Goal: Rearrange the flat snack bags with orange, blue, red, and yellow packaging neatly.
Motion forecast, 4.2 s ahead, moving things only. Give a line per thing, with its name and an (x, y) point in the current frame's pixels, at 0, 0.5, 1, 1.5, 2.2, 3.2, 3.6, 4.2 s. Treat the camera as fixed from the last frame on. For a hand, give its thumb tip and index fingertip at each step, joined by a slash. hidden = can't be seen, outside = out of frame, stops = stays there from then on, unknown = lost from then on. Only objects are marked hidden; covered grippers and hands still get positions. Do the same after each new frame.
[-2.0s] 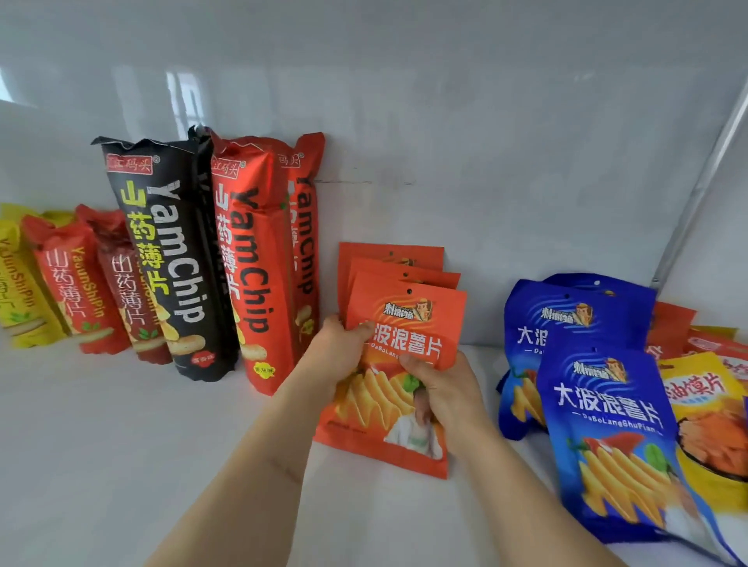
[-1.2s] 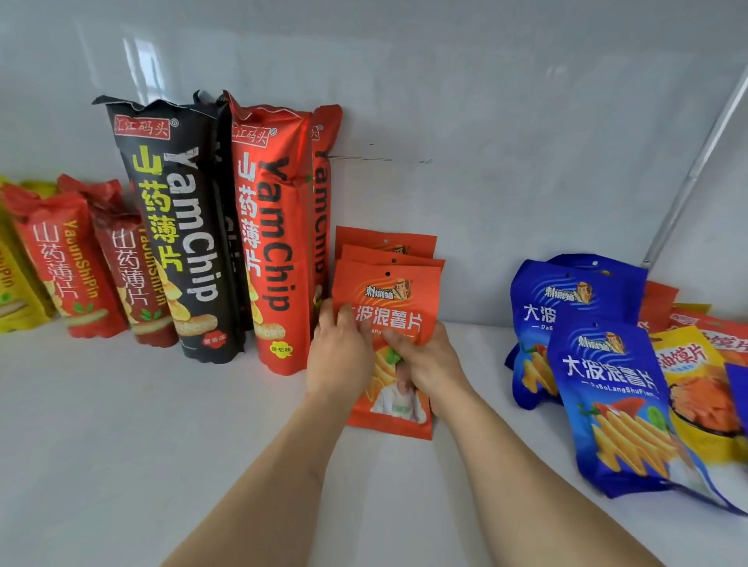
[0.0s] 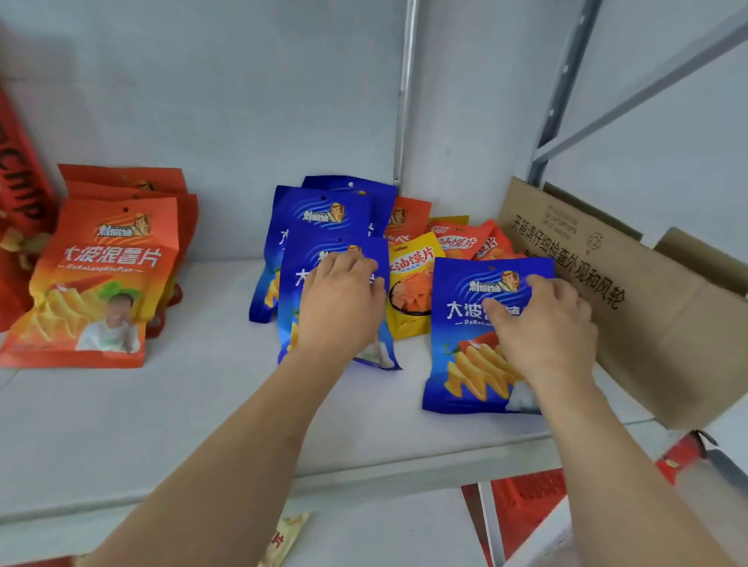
blue potato chip bag: (337, 304) (338, 302) (303, 298) (283, 234) (255, 231) (233, 183) (227, 181) (208, 185)
blue potato chip bag: (485, 336) (467, 325) (396, 320) (300, 332) (257, 341) (235, 284) (245, 219) (223, 218)
blue potato chip bag: (306, 228) (306, 228) (306, 228) (306, 228) (336, 248) (320, 288) (283, 319) (256, 315)
blue potato chip bag: (362, 193) (362, 193) (362, 193) (362, 193) (362, 193) (362, 193) (362, 193) (340, 249)
left hand: (375, 277)/(367, 265) (321, 276)/(281, 264) (287, 275)/(282, 289) (268, 263)/(266, 275) (235, 271)/(238, 281) (213, 230)/(214, 238) (194, 211)/(221, 234) (200, 238)/(192, 243)
right hand: (488, 299)/(531, 281) (489, 293)/(529, 264) (402, 284)/(406, 287) (320, 281)/(342, 285) (359, 247)/(374, 249) (352, 264)/(354, 275) (321, 287)/(331, 290) (344, 233)/(377, 238)

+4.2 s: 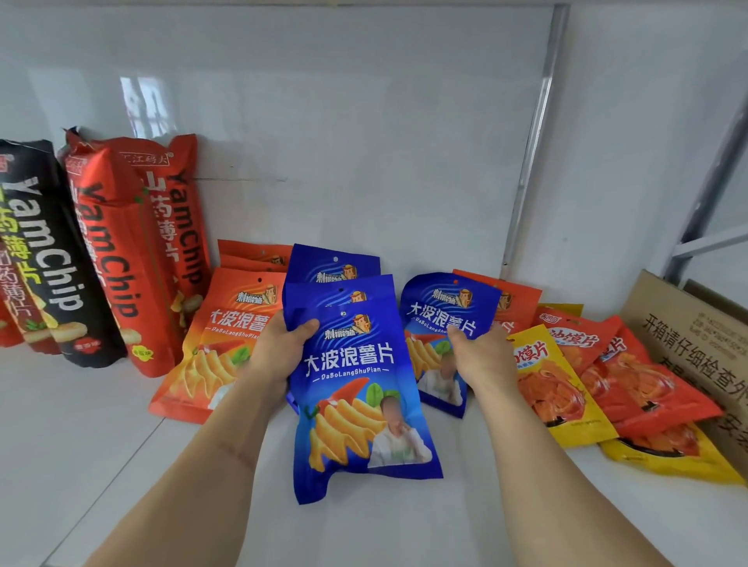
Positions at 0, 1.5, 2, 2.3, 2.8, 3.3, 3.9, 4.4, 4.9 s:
orange potato chip bag: (512, 306) (512, 306) (512, 306) (512, 306) (512, 306) (512, 306) (474, 328) (483, 326) (468, 323)
blue potato chip bag: (332, 267) (359, 242) (358, 239) (361, 239) (365, 237) stops
blue potato chip bag: (339, 295) (363, 269) (368, 266) (369, 264) (372, 265) (376, 261) (369, 257) stops
blue potato chip bag: (356, 392) (365, 291) (369, 287) (368, 286) (371, 282) (371, 280) (361, 283) stops
blue potato chip bag: (444, 333) (379, 397) (370, 388) (352, 379) (347, 364) (343, 365) (349, 385) stops
yellow snack bag: (552, 389) (552, 389) (552, 389) (552, 389) (552, 389) (552, 389) (535, 395) (545, 387) (554, 384)
left hand: (320, 315)/(311, 316) (338, 276)/(341, 289) (348, 308)/(335, 293) (341, 294)/(334, 295) (341, 285)/(311, 266) (340, 289)/(324, 254) (443, 305)/(441, 286) (463, 314)/(433, 320) (445, 281)/(439, 289)
right hand: (451, 320)/(483, 326) (415, 360)/(433, 367) (402, 354)/(428, 359) (366, 352)/(394, 343) (350, 343)/(391, 332) (349, 338)/(392, 334) (482, 340)/(496, 330) (535, 362)/(547, 362) (544, 361)/(552, 355)

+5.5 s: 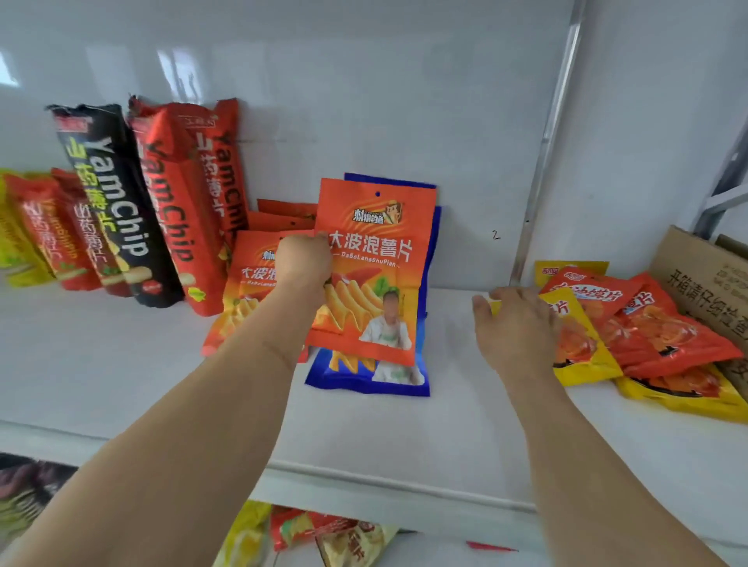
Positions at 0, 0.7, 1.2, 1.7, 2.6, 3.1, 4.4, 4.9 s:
orange potato chip bag: (370, 271) (265, 326) (264, 332) (263, 322) stops
red snack bag: hidden hidden hidden hidden (586, 290) (599, 289) (558, 269) (569, 249)
red snack bag: hidden hidden hidden hidden hidden hidden (610, 296) (605, 313)
red snack bag: hidden hidden hidden hidden hidden hidden (643, 271) (661, 255)
yellow snack bag: (561, 339) (532, 341) (532, 341) (559, 339) (559, 349) (607, 397) (565, 417) (565, 417)
left hand: (324, 235)/(325, 244) (204, 303)/(211, 303) (251, 282)/(234, 265) (535, 320)/(500, 307) (572, 332)/(519, 309) (630, 383)/(585, 339) (540, 273)/(519, 281) (563, 264)/(554, 267)
right hand: (482, 298)/(493, 296) (362, 320)/(388, 310) (434, 333)/(450, 327) (623, 319)/(628, 318) (618, 279)/(657, 296) (632, 273)/(637, 282) (619, 289)/(626, 276) (628, 268)/(632, 257)

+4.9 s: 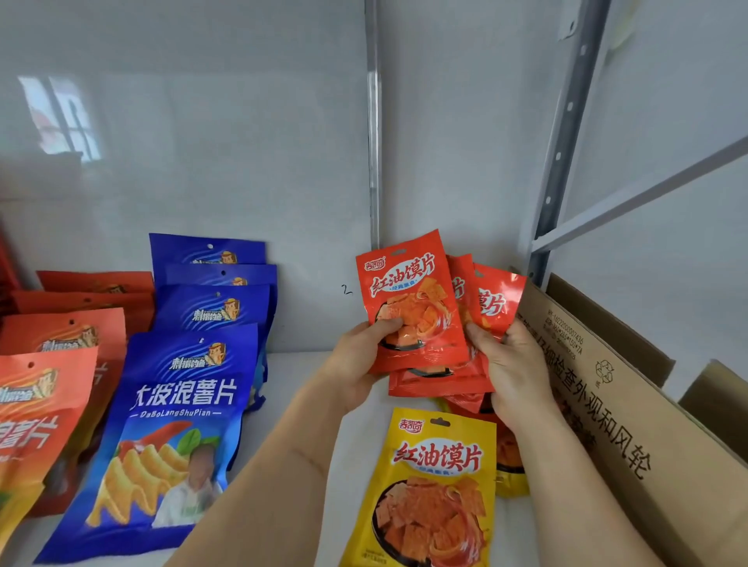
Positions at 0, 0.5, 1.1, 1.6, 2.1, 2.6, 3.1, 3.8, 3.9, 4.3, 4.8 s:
red snack bag: (411, 304) (358, 303) (373, 281) (335, 285) (328, 276) (313, 264) (308, 255) (324, 301) (322, 306) (317, 320) (322, 320)
red snack bag: (450, 374) (383, 371) hidden hidden hidden hidden hidden hidden hidden hidden (341, 349)
red snack bag: (493, 306) (477, 327) (408, 362) (360, 371) (358, 364) (341, 353) (331, 306) (336, 335) (334, 338) (329, 348) (326, 354)
red snack bag: (467, 401) (467, 401) (467, 401) (469, 381) (466, 332) (426, 319) (350, 408) (325, 428) (321, 431) (316, 433) (321, 436)
left hand: (404, 323)/(401, 323) (361, 320)/(355, 313) (371, 310)/(371, 313) (337, 326)/(333, 321) (331, 314)/(325, 312) (316, 302)/(310, 299) (305, 299)/(304, 296) (308, 330)/(305, 334) (304, 334)/(296, 335) (289, 362)/(279, 346) (302, 346)/(296, 315)
right hand: (465, 323)/(469, 310) (498, 306)/(492, 309) (420, 332)/(424, 333) (449, 365)/(482, 349) (470, 301)/(499, 273) (465, 267)/(464, 256) (380, 311)/(382, 323) (340, 361)/(345, 360) (339, 363)/(344, 364) (332, 372)/(357, 368) (359, 357)/(378, 352)

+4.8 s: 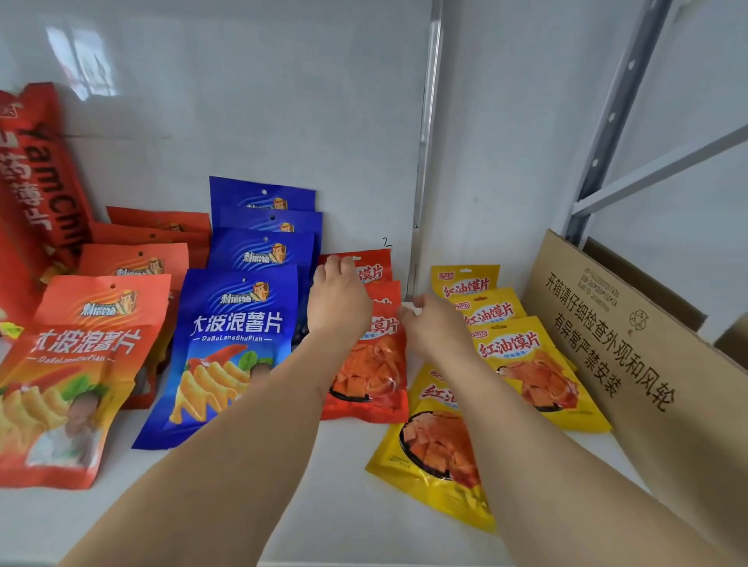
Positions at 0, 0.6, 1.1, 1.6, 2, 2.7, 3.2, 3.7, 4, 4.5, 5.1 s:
red snack bag: (383, 295) (366, 296) stops
yellow snack bag: (438, 447) (453, 446) (455, 452) (521, 429) (527, 422) (523, 409) (512, 407) (480, 412) (491, 410) stops
yellow snack bag: (538, 374) (533, 378) (526, 371) (512, 345) (513, 340) (513, 326) (508, 322) (469, 328) (464, 328) (475, 331) (461, 328)
yellow snack bag: (489, 310) (489, 310) (489, 310) (489, 310) (489, 310) (485, 300) (482, 294) (454, 298) stops
yellow snack bag: (465, 282) (465, 282) (465, 282) (465, 282) (465, 282) (465, 273) (465, 267) (443, 274) stops
left hand: (348, 289)/(342, 262) (474, 386)/(433, 352) (444, 360)/(449, 342) (444, 357)/(450, 351) (469, 353)/(467, 328) unknown
right hand: (400, 302)/(415, 301) (518, 327)/(527, 336) (537, 326)/(527, 345) (527, 328)/(514, 345) (520, 357)/(540, 340) (515, 350)/(540, 336) (509, 347)/(536, 335) (471, 349)/(501, 334) (477, 342)/(510, 328) (507, 342)/(525, 332) (508, 294)/(499, 305)

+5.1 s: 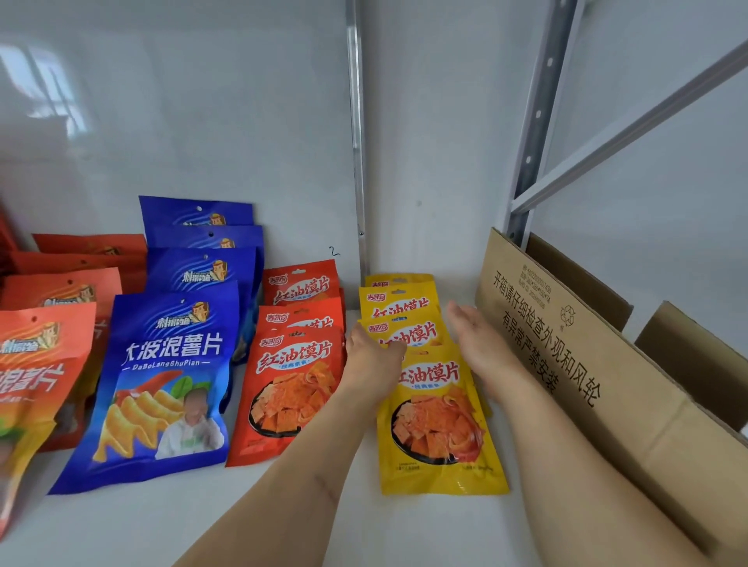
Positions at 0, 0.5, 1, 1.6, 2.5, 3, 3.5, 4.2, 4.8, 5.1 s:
blue potato chip bag: (200, 269) (200, 269) (200, 269) (200, 269) (200, 269) (200, 269) (200, 269) (200, 269) (203, 270) (218, 272)
blue potato chip bag: (164, 383) (164, 383) (164, 383) (164, 383) (164, 383) (164, 383) (164, 383) (164, 383) (181, 380) (197, 382)
yellow snack bag: (435, 421) (433, 407) (440, 402) (437, 398) (444, 385) stops
yellow snack bag: (407, 334) (412, 323) (420, 320) (425, 320) stops
yellow snack bag: (399, 304) (408, 292) (414, 295) (420, 294) stops
left hand: (407, 340)/(383, 327) (393, 323)/(369, 302) (394, 315)/(377, 294) (405, 338)/(379, 316) (293, 360)/(287, 330) (316, 345)/(265, 321) (301, 291)/(293, 308) (291, 268)/(293, 268) (164, 368)/(96, 348) (185, 359)/(120, 332)
right hand: (449, 296)/(446, 307) (442, 275)/(430, 310) (459, 304)/(445, 324) (455, 321)/(453, 332) (333, 292)/(346, 288) (327, 307)/(332, 320) (335, 285)/(341, 300) (322, 269)/(331, 283) (203, 275)/(235, 277) (210, 279)/(242, 286)

